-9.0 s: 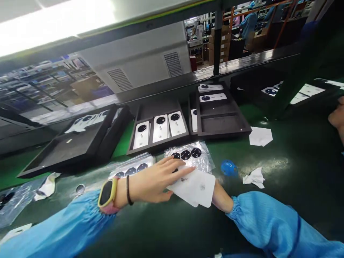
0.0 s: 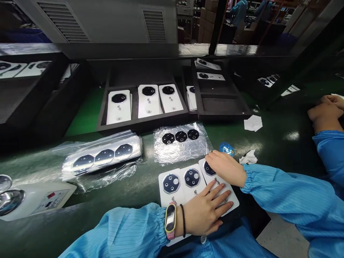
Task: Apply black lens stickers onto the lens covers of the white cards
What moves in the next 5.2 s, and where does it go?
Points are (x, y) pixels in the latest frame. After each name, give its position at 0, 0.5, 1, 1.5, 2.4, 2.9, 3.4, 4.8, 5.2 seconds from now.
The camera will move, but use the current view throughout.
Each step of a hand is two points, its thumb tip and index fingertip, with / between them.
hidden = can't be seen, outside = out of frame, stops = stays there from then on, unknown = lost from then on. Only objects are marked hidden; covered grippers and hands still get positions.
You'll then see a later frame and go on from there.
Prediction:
blue protective lens film: (211, 167) (209, 166) (203, 161) (228, 149) stops
blue protective lens film: (192, 177) (192, 177) (192, 177) (192, 177) (192, 177) (192, 177) (192, 177) (190, 177) (194, 191)
left hand: (224, 222)/(232, 202) (223, 223)/(232, 203) (223, 224)/(233, 204) (224, 225)/(233, 205) (216, 230)/(223, 206) (215, 228)/(222, 206) (215, 228)/(222, 205) (215, 226)/(221, 204) (215, 228)/(216, 209)
right hand: (215, 161)/(209, 165) (210, 161)/(208, 168) (204, 154)/(203, 159) (229, 146)/(230, 146) (189, 166)/(190, 172) (189, 167)/(189, 170) (188, 166)/(189, 171) (192, 176)/(191, 181) (202, 192)/(203, 201)

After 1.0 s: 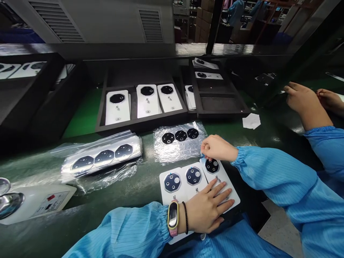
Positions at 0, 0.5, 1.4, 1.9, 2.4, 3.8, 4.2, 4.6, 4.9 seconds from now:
white phone-back card: (198, 194) (198, 194) (198, 194) (198, 194) (198, 194) (198, 194) (198, 194) (198, 194) (206, 190)
blue protective lens film: (203, 159) (227, 147) (225, 148) (225, 148) (225, 148) (225, 148) (225, 148) hidden hidden
blue protective lens film: (193, 176) (193, 176) (193, 176) (193, 176) (193, 176) (191, 176) (196, 189) (230, 149) (227, 148)
left hand: (225, 220)/(234, 201) (226, 221)/(234, 201) (218, 226)/(224, 203) (217, 225)/(224, 203) (218, 225)/(224, 202) (217, 223)/(223, 202) (217, 225)/(218, 206) (219, 222)/(227, 201) (225, 218)/(234, 198)
right hand: (205, 153)/(203, 158) (229, 144)/(230, 144) (189, 165)/(191, 171) (190, 165)/(190, 169) (189, 165)/(190, 170) (193, 174)/(192, 179) (204, 190)/(205, 199) (233, 145)/(236, 150) (233, 142)/(233, 146)

